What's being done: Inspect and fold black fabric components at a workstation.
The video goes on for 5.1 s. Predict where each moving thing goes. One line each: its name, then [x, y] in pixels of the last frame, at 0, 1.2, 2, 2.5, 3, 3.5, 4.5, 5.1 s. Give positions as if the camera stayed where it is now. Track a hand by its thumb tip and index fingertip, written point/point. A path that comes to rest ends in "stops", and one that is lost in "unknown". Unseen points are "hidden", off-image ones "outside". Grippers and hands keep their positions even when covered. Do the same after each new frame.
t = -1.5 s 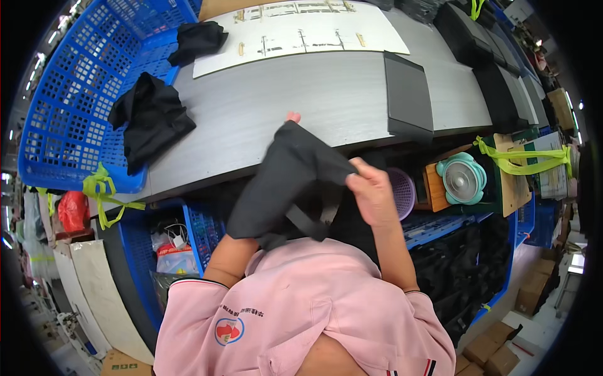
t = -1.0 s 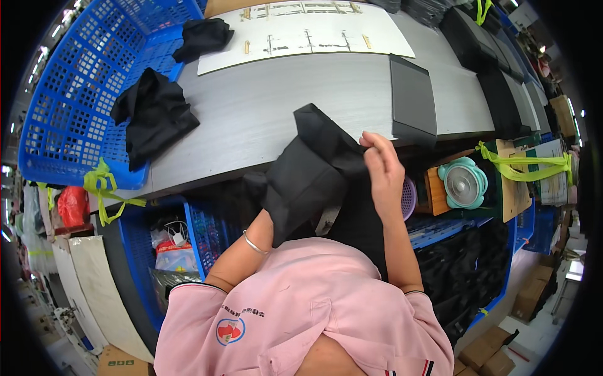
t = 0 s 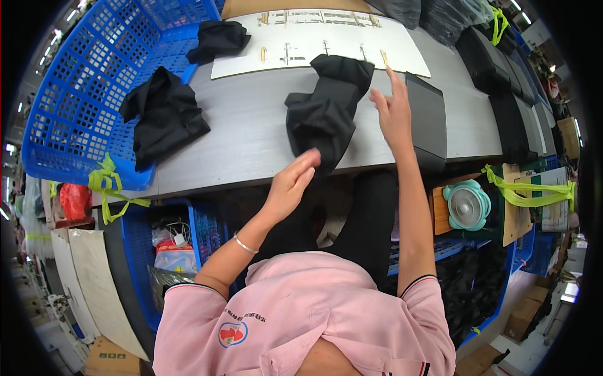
black fabric sleeve with strap: [328, 111] [349, 110] [352, 97] [352, 97] [352, 97] [346, 101] [399, 165] [387, 167]
dark gray stiff panel: [427, 120] [427, 120] [427, 115] [339, 151] [342, 189] [349, 191] [370, 213] [366, 213]
left hand: [308, 167]/[311, 156] [326, 132]/[326, 118] [318, 134]/[312, 111] [347, 194]/[354, 156] [356, 193]/[359, 179] [309, 143]/[317, 120] [355, 208]/[361, 170] [355, 210]/[373, 184]
right hand: [377, 89]/[380, 80] [364, 126]/[345, 120] [410, 120]/[417, 122] [373, 205]/[374, 200] [354, 223]/[363, 200] [362, 215]/[360, 196] [397, 172]/[385, 157] [383, 175]/[367, 165]

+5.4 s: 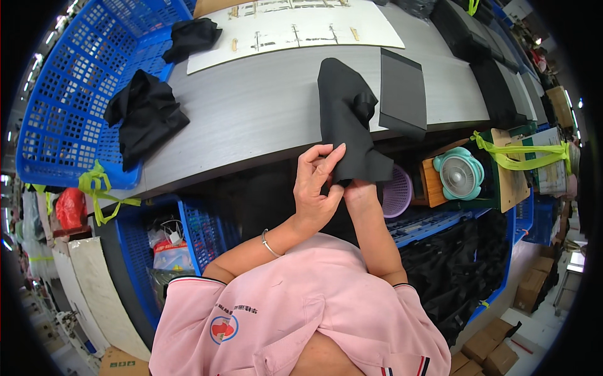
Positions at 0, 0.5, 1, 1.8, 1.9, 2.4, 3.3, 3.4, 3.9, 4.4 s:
black fabric sleeve with strap: [349, 120] [330, 103] [339, 94] [313, 146] [342, 165] [404, 213] hidden hidden hidden hidden
left hand: [333, 180]/[344, 148] [285, 154]/[289, 137] [315, 164]/[319, 166] [297, 165]/[298, 156] [306, 175]/[306, 161] [340, 193]/[346, 181] [302, 200]/[304, 194] [302, 198]/[304, 192] [225, 88]/[223, 81] [227, 45]/[204, 37]
right hand: [357, 141]/[344, 135] [317, 152]/[318, 133] [309, 164]/[310, 149] [333, 201]/[334, 190] [372, 173]/[374, 170] [398, 193]/[395, 189] [455, 259]/[462, 263] [450, 254]/[456, 256] [446, 235]/[463, 230] [409, 172]/[423, 154]

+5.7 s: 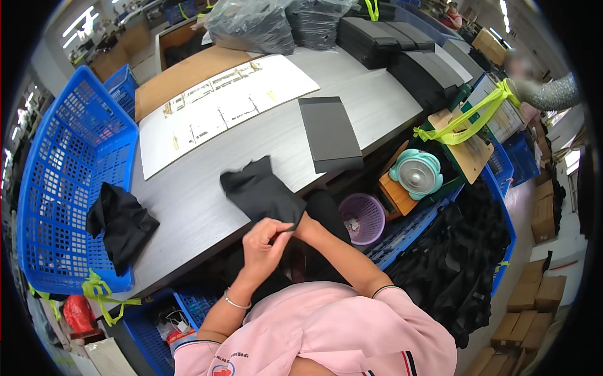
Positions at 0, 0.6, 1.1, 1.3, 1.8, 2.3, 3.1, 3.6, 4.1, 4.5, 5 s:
black fabric sleeve with strap: [264, 195] [303, 208] [293, 220] [296, 224] [288, 211] [241, 227] [286, 263] [255, 251] [241, 256] [248, 238] [248, 249]
left hand: [288, 231]/[288, 226] [325, 266]/[326, 263] [318, 254]/[321, 256] [310, 264]/[312, 268] [268, 202]/[270, 205] [217, 186]/[222, 189] [270, 245]/[282, 244] [249, 200]/[255, 182] [263, 224]/[249, 200] [267, 231]/[264, 207] [266, 238]/[264, 220]
right hand: [265, 216]/[264, 215] [288, 161]/[273, 160] [278, 205]/[270, 187] [273, 247]/[263, 249] [281, 193]/[274, 186] [293, 247]/[289, 231] [262, 227]/[261, 228] [274, 255]/[273, 258] [285, 237]/[280, 238] [294, 187]/[288, 179] [281, 230]/[277, 223]

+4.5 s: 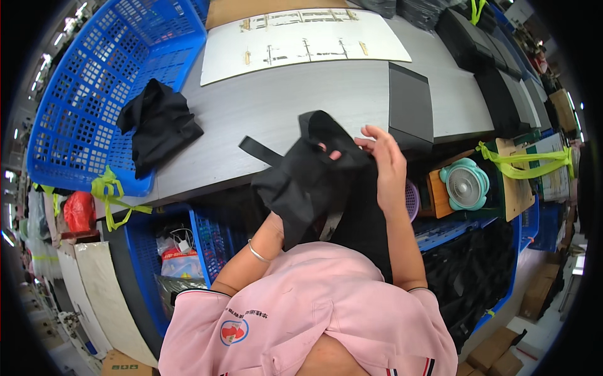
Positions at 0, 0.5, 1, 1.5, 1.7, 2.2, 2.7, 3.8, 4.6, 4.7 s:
black fabric sleeve with strap: [309, 177] [301, 189] [314, 107] [325, 104] [327, 102] [320, 121] [322, 111] [309, 88] stops
dark gray stiff panel: [411, 106] [411, 106] [411, 106] [411, 106] [411, 106] [411, 106] [411, 106] [405, 101] [329, 170] [316, 169]
left hand: [327, 176]/[330, 150] [319, 184]/[322, 165] [308, 170]/[310, 152] [306, 125]/[312, 119] [297, 119]/[315, 114] [317, 129]/[326, 118] [315, 118]/[300, 105] [321, 160]/[314, 146] [333, 183]/[351, 158] [331, 174]/[342, 161]
right hand: [373, 141]/[365, 131] [339, 181]/[338, 172] [372, 92]/[379, 78] [333, 126]/[331, 119] [342, 132]/[342, 121] [375, 126]/[358, 120] [373, 120]/[377, 109] [392, 112]/[398, 112] [355, 215]/[352, 212] [346, 211]/[349, 198]

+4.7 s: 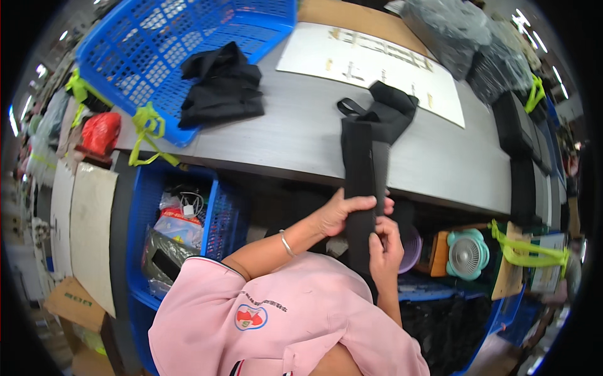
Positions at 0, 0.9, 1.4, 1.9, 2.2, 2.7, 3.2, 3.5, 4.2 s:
black fabric sleeve with strap: [386, 113] [389, 123] [406, 169] [419, 172] [418, 181] [424, 177] [406, 168] [391, 153] [401, 165]
dark gray stiff panel: [364, 190] [378, 212] [370, 230] [388, 231] [388, 236] hidden hidden hidden hidden
left hand: [374, 199]/[384, 192] [347, 163]/[361, 139] [357, 209]/[380, 180] [370, 209]/[393, 188] [381, 223]/[401, 204] [382, 229]/[398, 202] [345, 189]/[353, 183] [353, 202]/[357, 204] [360, 224]/[364, 222]
right hand: [371, 236]/[378, 226] [382, 227]/[387, 212] [388, 200]/[387, 192] [411, 202]/[407, 191] [412, 208]/[406, 197] [410, 205]/[405, 194] [374, 196]/[373, 190] [365, 192]/[367, 182] [353, 198]/[364, 182]

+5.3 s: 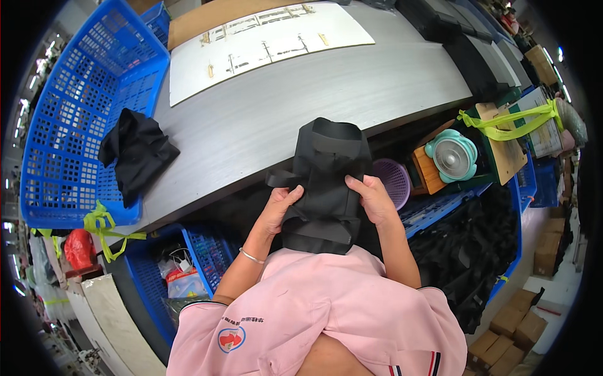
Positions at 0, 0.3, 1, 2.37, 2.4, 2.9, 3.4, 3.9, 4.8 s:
black fabric sleeve with strap: [326, 186] [324, 189] [324, 185] [468, 271] [467, 271] hidden hidden hidden hidden
black fabric sleeve: [143, 162] [143, 162] [143, 162] [143, 162] [143, 162] [143, 162] [135, 172] [254, 139] [296, 117]
left hand: [303, 188]/[308, 176] [306, 183]/[307, 172] [310, 182]/[311, 168] [270, 202]/[270, 194] [266, 204]/[266, 196] [254, 193]/[255, 187] [169, 138]/[147, 139] [272, 187]/[274, 181] [319, 139]/[318, 135]
right hand: [345, 182]/[342, 181] [336, 174]/[333, 172] [339, 167]/[339, 162] [489, 276]/[489, 269] [489, 276]/[487, 268] [465, 274]/[471, 277] [427, 197]/[430, 183] [296, 179]/[279, 162] [342, 172]/[347, 159]

